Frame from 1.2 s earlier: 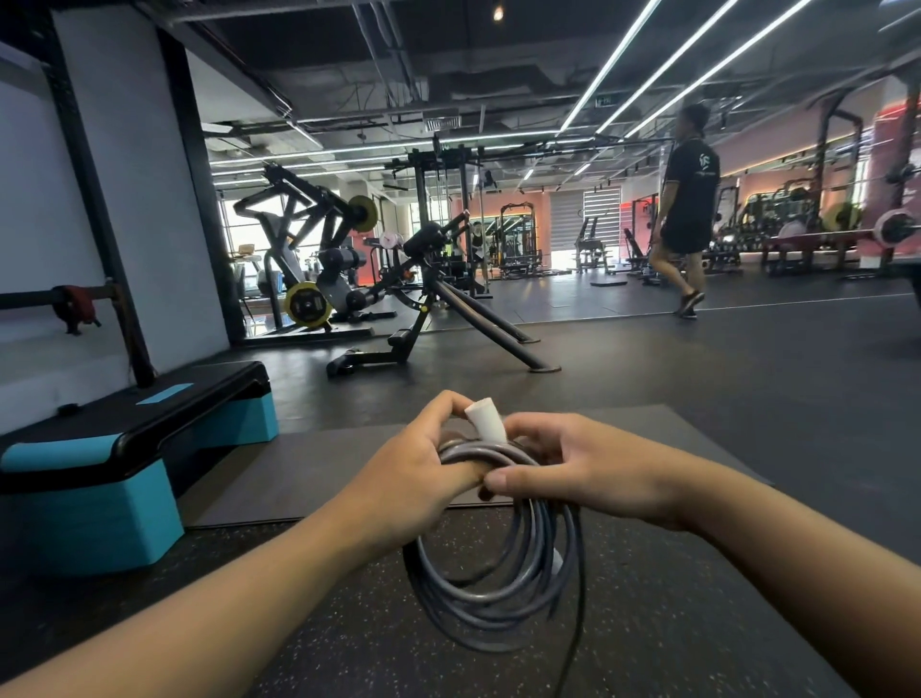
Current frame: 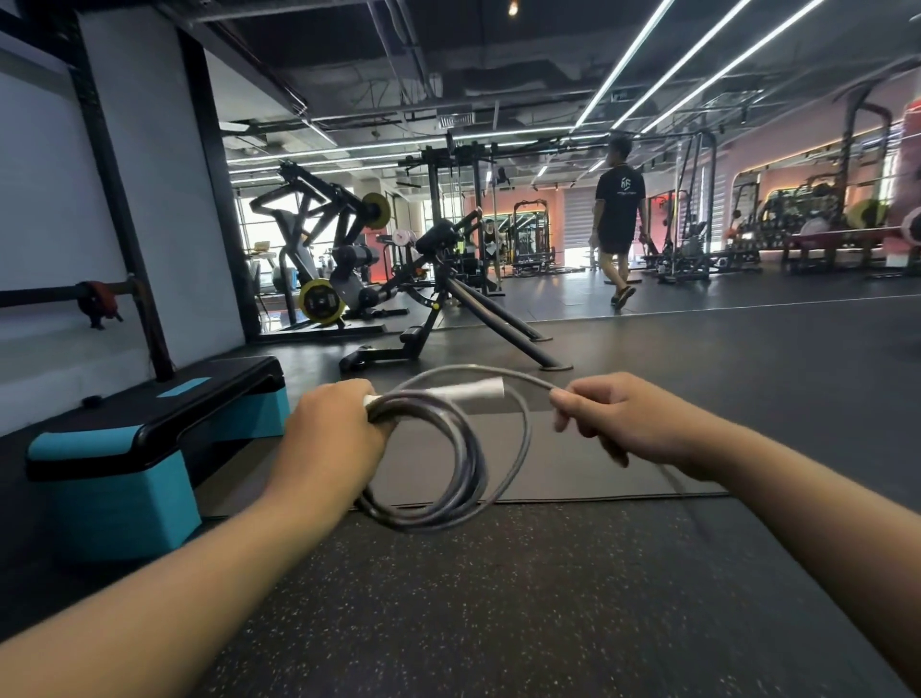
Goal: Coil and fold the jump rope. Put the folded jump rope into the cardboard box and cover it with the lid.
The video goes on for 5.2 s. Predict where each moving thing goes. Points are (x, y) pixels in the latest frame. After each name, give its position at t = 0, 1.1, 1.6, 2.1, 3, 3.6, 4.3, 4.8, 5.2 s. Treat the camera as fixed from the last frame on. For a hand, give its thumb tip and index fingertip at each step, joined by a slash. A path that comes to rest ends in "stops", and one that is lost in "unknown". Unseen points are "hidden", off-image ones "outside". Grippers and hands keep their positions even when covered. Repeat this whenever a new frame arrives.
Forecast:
grey jump rope with white handle: (436, 453) (478, 439) (457, 412) (432, 407) outside hidden outside hidden hidden
left hand: (395, 406)/(375, 431) (473, 421)/(461, 391) (425, 359)/(423, 391) (381, 382)/(400, 407) outside unknown
right hand: (552, 392)/(563, 433) (476, 404)/(524, 441) (544, 365)/(536, 418) (454, 418)/(455, 426) outside unknown

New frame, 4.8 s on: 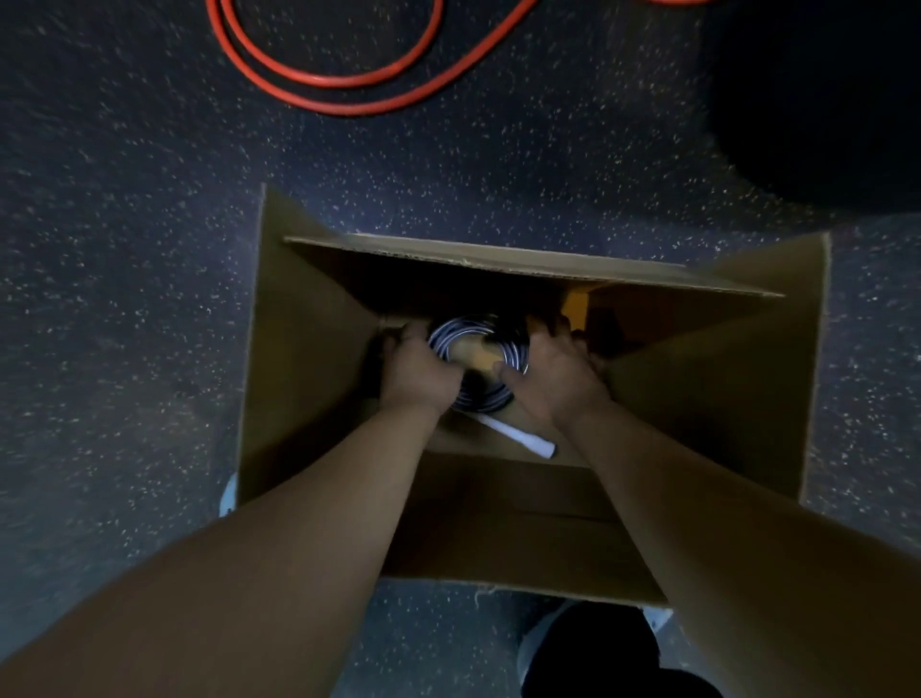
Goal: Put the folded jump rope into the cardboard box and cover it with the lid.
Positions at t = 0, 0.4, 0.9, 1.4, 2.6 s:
grey jump rope with white handle: (476, 364) (489, 346) (489, 346) (489, 346) hidden
brown cardboard box: (525, 410) (524, 391) (545, 379) (508, 375) (512, 392)
left hand: (459, 365)/(432, 335) (385, 300)/(376, 243) (396, 325)/(326, 227) (486, 392)/(458, 294) (498, 423)/(442, 274)
right hand: (499, 361)/(527, 319) (575, 267)/(585, 201) (666, 330)/(727, 204) (514, 410)/(561, 317) (539, 386)/(541, 346)

